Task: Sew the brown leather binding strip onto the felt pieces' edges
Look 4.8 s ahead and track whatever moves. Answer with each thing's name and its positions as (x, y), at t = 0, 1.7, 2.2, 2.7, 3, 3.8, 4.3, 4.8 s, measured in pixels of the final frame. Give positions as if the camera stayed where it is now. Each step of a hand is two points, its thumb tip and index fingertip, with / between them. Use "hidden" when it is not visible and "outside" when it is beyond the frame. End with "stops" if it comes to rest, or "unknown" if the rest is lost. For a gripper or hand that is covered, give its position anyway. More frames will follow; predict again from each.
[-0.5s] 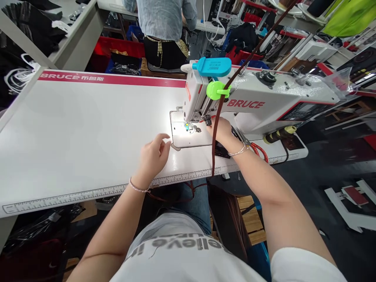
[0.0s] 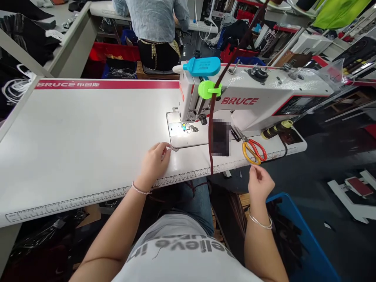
brown leather binding strip: (210, 145) (210, 145) (210, 145) (210, 145) (210, 145) (210, 145) (211, 157) (210, 152)
left hand: (169, 150)/(171, 148) (183, 147)/(185, 149) (183, 147)/(185, 150) (183, 147)/(184, 150) (183, 148)/(184, 151) (184, 159)/(185, 158) (158, 199)/(164, 197) (143, 202)/(144, 200)
right hand: (253, 167)/(251, 165) (190, 126)/(197, 127) (189, 128)/(195, 127) (201, 124)/(203, 127) (209, 124)/(209, 126) (242, 224)/(241, 225) (197, 201)/(194, 200) (155, 216)/(156, 212)

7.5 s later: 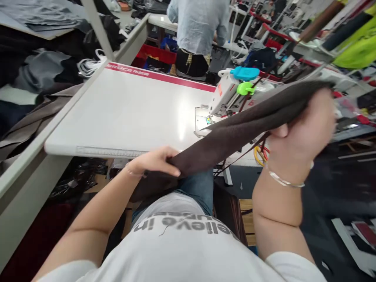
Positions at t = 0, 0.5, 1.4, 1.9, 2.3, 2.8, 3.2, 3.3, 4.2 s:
dark brown felt piece: (226, 137) (199, 182) (195, 160) (202, 155) (204, 151) stops
brown leather binding strip: (244, 154) (237, 139) (232, 138) stops
left hand: (180, 177)/(182, 172) (201, 187)/(204, 182) (203, 139)/(194, 133) (207, 140)/(205, 134) (209, 138)/(211, 147) (213, 143)/(212, 148) (212, 142)/(211, 148) (213, 145)/(212, 150) (212, 145)/(210, 146)
right hand: (308, 102)/(262, 112) (205, 164)/(203, 168) (203, 158)/(199, 153) (225, 156)/(216, 154) (217, 141)/(209, 140) (204, 157)/(198, 158) (203, 174)/(196, 174) (207, 168)/(197, 167) (213, 158)/(209, 162)

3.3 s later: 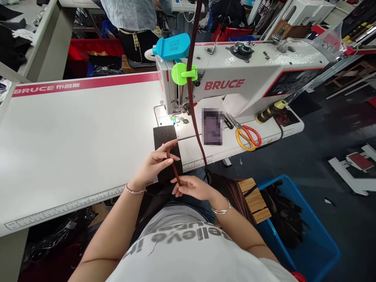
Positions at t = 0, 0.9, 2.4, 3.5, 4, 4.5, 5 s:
dark brown felt piece: (166, 172) (166, 172) (175, 169) (178, 160) stops
left hand: (174, 159)/(178, 162) (175, 157)/(176, 157) (181, 155)/(179, 142) (178, 143)/(183, 134) stops
right hand: (178, 187)/(171, 185) (184, 170)/(183, 173) (179, 141)/(176, 142) (183, 142)/(181, 136) (182, 143)/(179, 139) (182, 142)/(178, 138) (183, 142)/(180, 136)

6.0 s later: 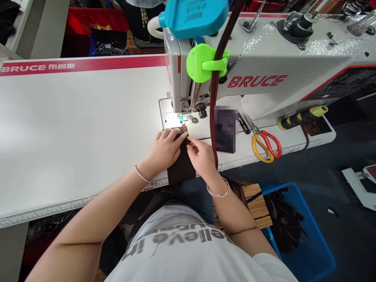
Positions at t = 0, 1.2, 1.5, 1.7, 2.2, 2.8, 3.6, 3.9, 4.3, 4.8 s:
dark brown felt piece: (180, 166) (172, 143) stops
brown leather binding strip: (213, 139) (211, 140) (210, 142) (211, 143) (212, 145) stops
scissors with red and yellow handles: (261, 139) (261, 139) (260, 138) (259, 136) (276, 169) (209, 197) (200, 186) stops
left hand: (180, 145)/(187, 134) (193, 144)/(191, 135) (192, 150)/(193, 149) (191, 151)/(191, 157) (184, 155)/(183, 163) (187, 157)/(187, 163) (188, 160)/(188, 165) stops
right hand: (188, 145)/(186, 138) (190, 165)/(185, 161) (272, 154)/(275, 146) (266, 153)/(267, 142) (261, 171)/(268, 177) (204, 208)/(199, 200) (197, 195)/(196, 199) stops

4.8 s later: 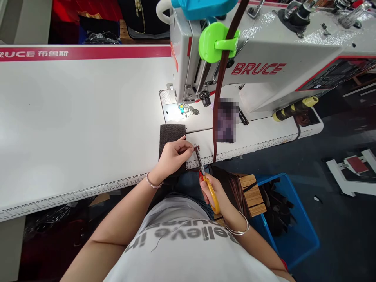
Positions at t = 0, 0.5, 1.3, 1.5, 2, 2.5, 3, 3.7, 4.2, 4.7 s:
brown leather binding strip: (215, 136) (215, 136) (214, 135) (214, 136) (214, 136) (217, 131) (216, 132) hidden hidden (223, 129)
scissors with red and yellow handles: (204, 175) (204, 174) (203, 174) (204, 174) (230, 176) (266, 138) (264, 131) hidden hidden (256, 125)
left hand: (192, 148)/(193, 153) (193, 148)/(192, 154) (193, 149)/(193, 154) (192, 150)/(192, 154) (193, 149)/(193, 153) (187, 146)/(188, 151) (185, 147)/(186, 151) (183, 153)/(187, 156) unknown
right hand: (199, 179)/(202, 187) (199, 178)/(203, 188) (198, 178)/(205, 188) (197, 178)/(204, 188) (222, 178)/(222, 183) (261, 143)/(265, 149) (260, 138)/(263, 138) unknown

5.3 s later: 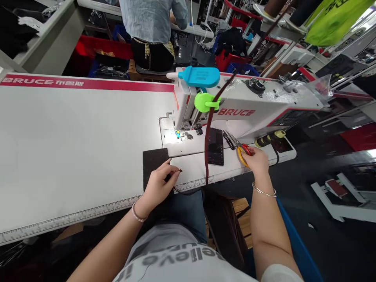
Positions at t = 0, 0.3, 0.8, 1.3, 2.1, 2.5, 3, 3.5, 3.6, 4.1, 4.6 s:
dark brown felt piece: (153, 165) (153, 165) (153, 165) (153, 165) (153, 165) (170, 184) (172, 186) stops
left hand: (178, 173)/(179, 175) (178, 171)/(178, 174) (176, 169)/(175, 172) (177, 171)/(178, 174) (177, 163)/(183, 150) (177, 164)/(176, 152) (179, 166)/(185, 160) stops
right hand: (241, 151)/(245, 151) (231, 157)/(232, 152) (217, 161)/(221, 154) (211, 193)/(211, 182) (183, 181)/(179, 184) (188, 176)/(183, 179) (184, 181)/(180, 173) (209, 161)/(214, 153) (209, 162)/(214, 154) (185, 184)/(184, 174) (178, 174)/(177, 170)

